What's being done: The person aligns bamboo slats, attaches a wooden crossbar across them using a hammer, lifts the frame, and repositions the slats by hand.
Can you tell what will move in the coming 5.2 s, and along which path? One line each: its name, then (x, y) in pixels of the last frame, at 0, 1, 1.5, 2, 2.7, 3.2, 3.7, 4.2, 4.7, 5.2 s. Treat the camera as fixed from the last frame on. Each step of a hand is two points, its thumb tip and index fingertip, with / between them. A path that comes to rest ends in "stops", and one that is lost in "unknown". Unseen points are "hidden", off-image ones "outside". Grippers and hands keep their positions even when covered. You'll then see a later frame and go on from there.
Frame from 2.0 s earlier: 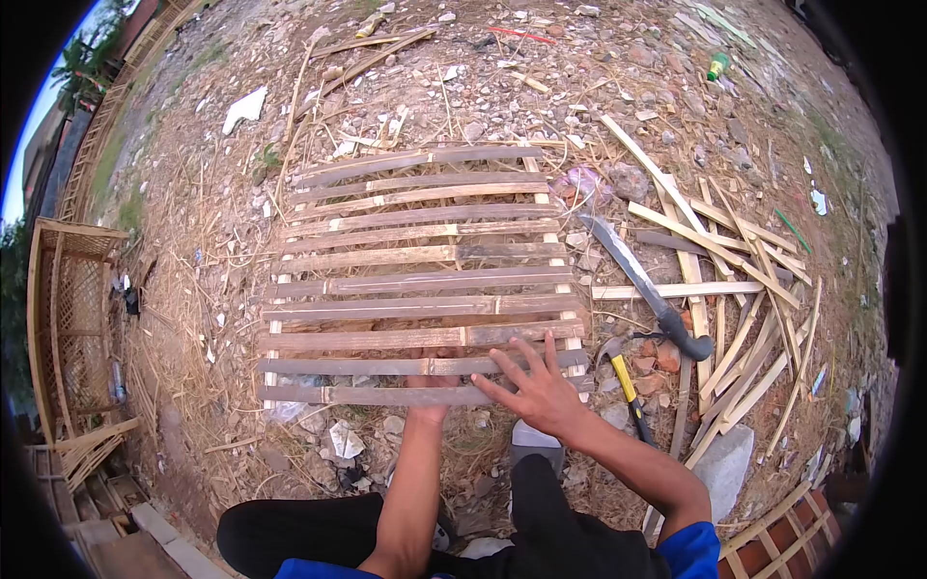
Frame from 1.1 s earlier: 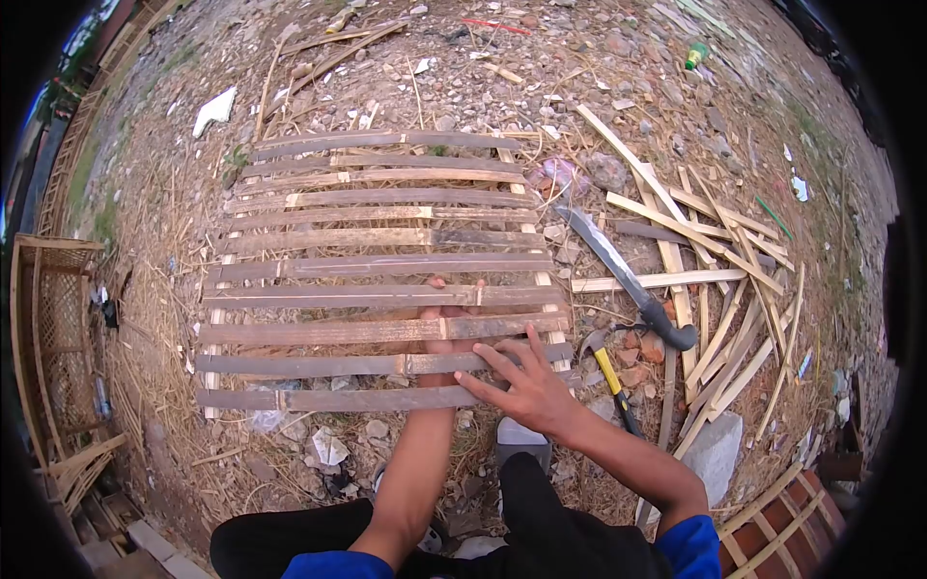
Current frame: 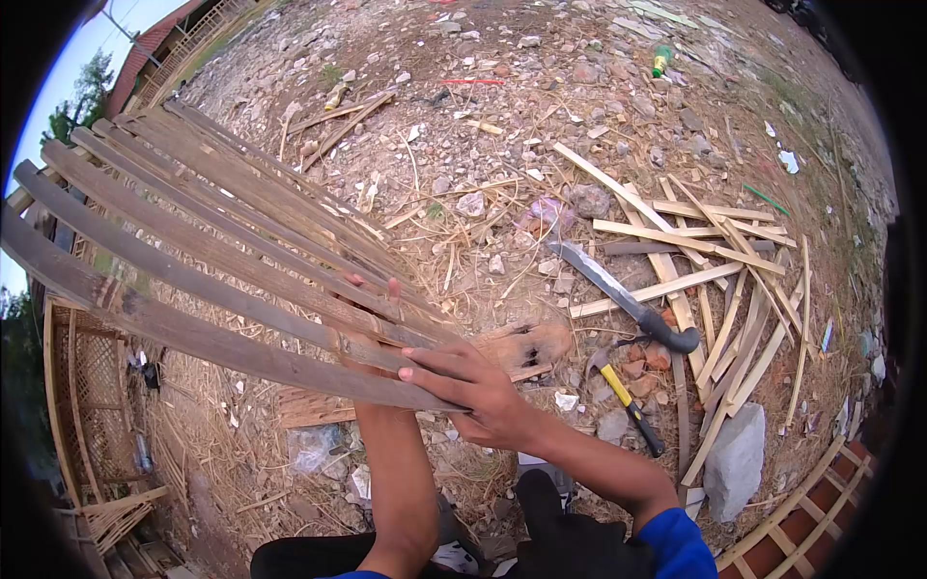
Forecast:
bamboo slat frame with crossbars: (268, 261) (429, 262) (459, 279) (461, 282) (457, 282) (459, 283) stops
left hand: (336, 288)/(344, 277) (318, 374)/(325, 359) (420, 396)/(431, 380) (423, 386)/(432, 375) (422, 387)/(430, 378) (425, 387)/(433, 378) (425, 377)/(433, 372) stops
right hand: (447, 399)/(401, 371) (581, 337)/(561, 291) (565, 312)/(560, 288) (530, 379)/(536, 343) (527, 380)/(527, 353) (540, 380)/(539, 353) (546, 375)/(543, 355) (556, 369)/(562, 348) (549, 371)/(552, 353) (530, 372)/(542, 342)

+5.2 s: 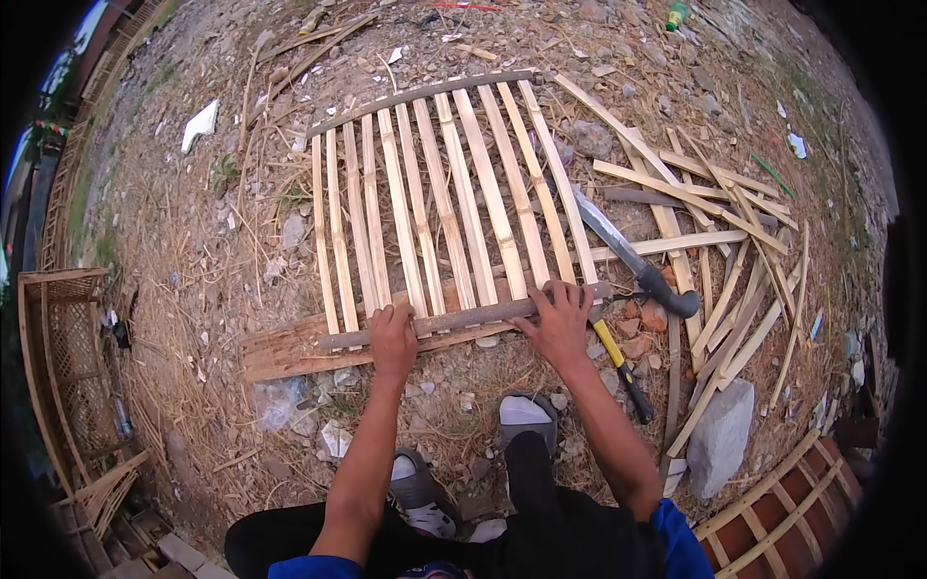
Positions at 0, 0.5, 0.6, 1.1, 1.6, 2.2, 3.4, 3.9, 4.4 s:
left hand: (403, 320)/(409, 314) (404, 321)/(410, 314) (405, 321)/(411, 315) (446, 309)/(460, 305) (472, 297)/(476, 282) (459, 294)/(460, 274) (510, 308)/(507, 301) stops
right hand: (517, 322)/(532, 289) (520, 323)/(531, 294) (522, 322)/(531, 294) (524, 316)/(527, 294) (527, 316)/(526, 297) (525, 317)/(526, 297) (556, 330)/(563, 316) (611, 383)/(625, 365) (612, 386)/(630, 374)

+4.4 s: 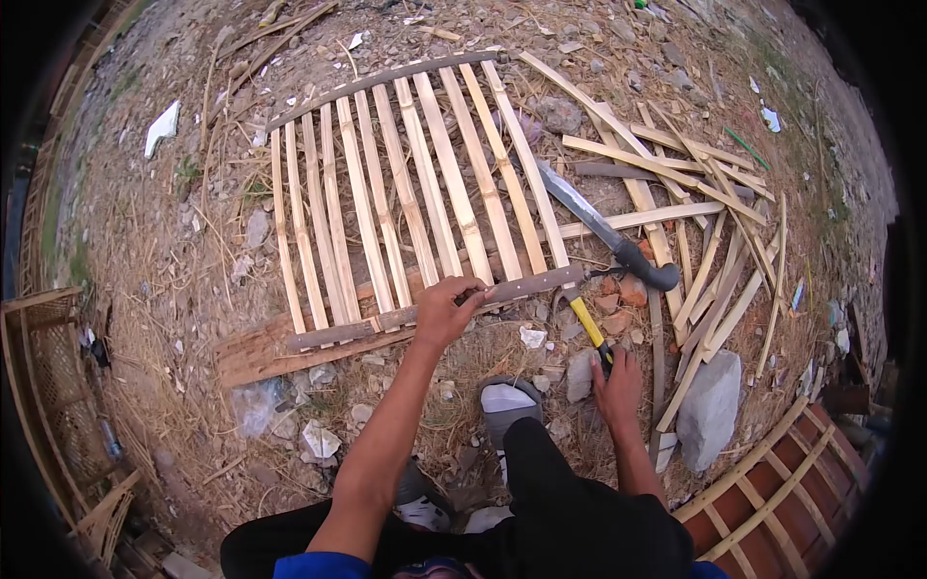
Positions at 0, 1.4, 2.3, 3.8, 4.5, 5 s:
bamboo slat frame with crossbars: (414, 197) (404, 194) (393, 185) stops
claw hammer with yellow and black handle: (589, 324) (529, 347) (528, 363) (528, 357) stops
right hand: (595, 364)/(613, 350) (536, 388)/(546, 375) (532, 393)/(542, 383) (535, 389)/(544, 374) stops

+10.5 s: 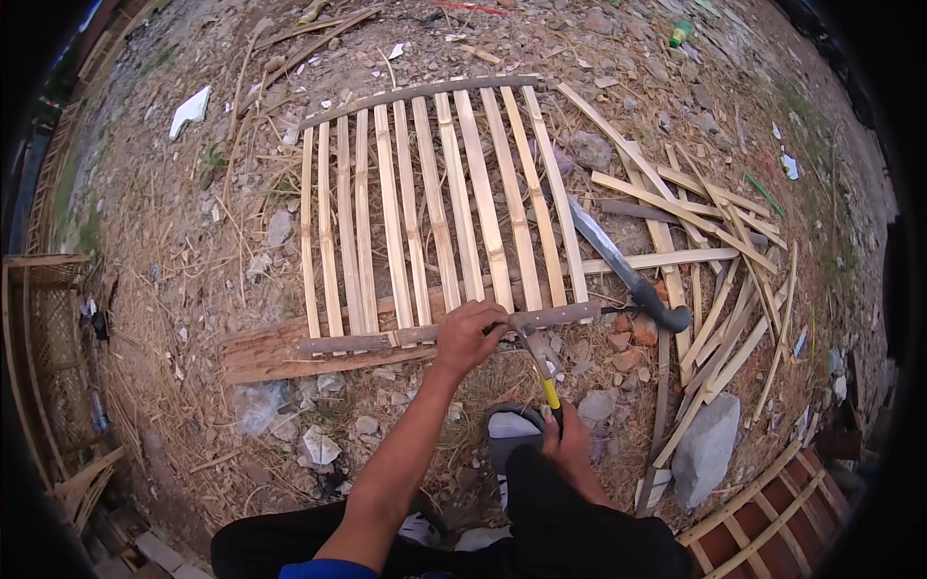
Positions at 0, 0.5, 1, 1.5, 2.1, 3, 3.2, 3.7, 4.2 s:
claw hammer with yellow and black handle: (549, 385) (584, 402) (550, 384) (546, 379) (552, 377) (562, 382) (555, 384) (548, 380) (557, 381)

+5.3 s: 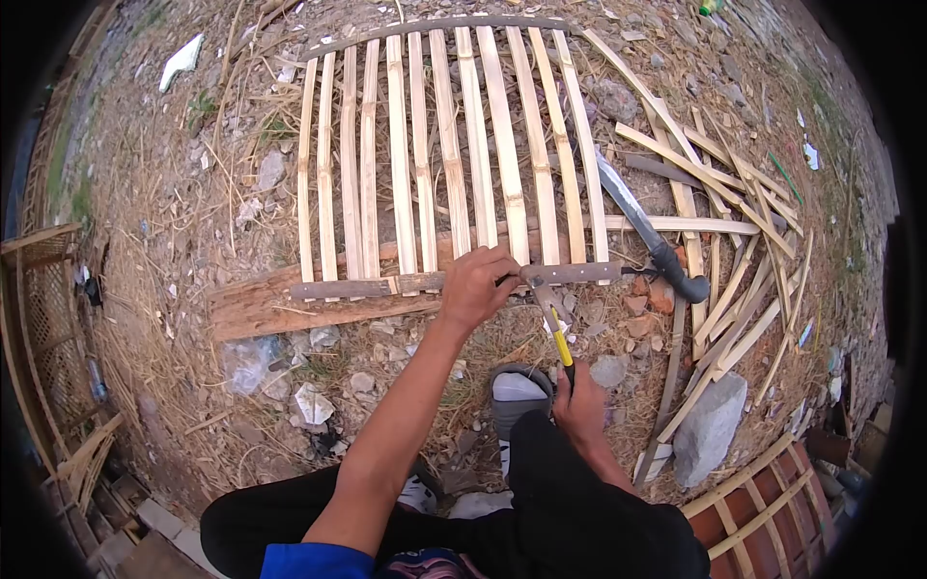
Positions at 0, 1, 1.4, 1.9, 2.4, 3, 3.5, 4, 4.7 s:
claw hammer with yellow and black handle: (562, 345) (567, 334) (570, 321) (572, 321) (574, 329) (577, 339) (634, 401) (560, 341) (575, 346)
left hand: (513, 280)/(517, 271) (515, 287)/(514, 254) (473, 251)/(477, 228) (460, 255)/(472, 219) stops
right hand: (559, 373)/(567, 362) (561, 372)/(566, 366) (565, 360)/(576, 354) (564, 364)/(573, 360) (569, 372)/(577, 362) (569, 375)/(578, 369) (577, 387)/(586, 376) (561, 374)/(568, 365) (565, 377)/(572, 372)

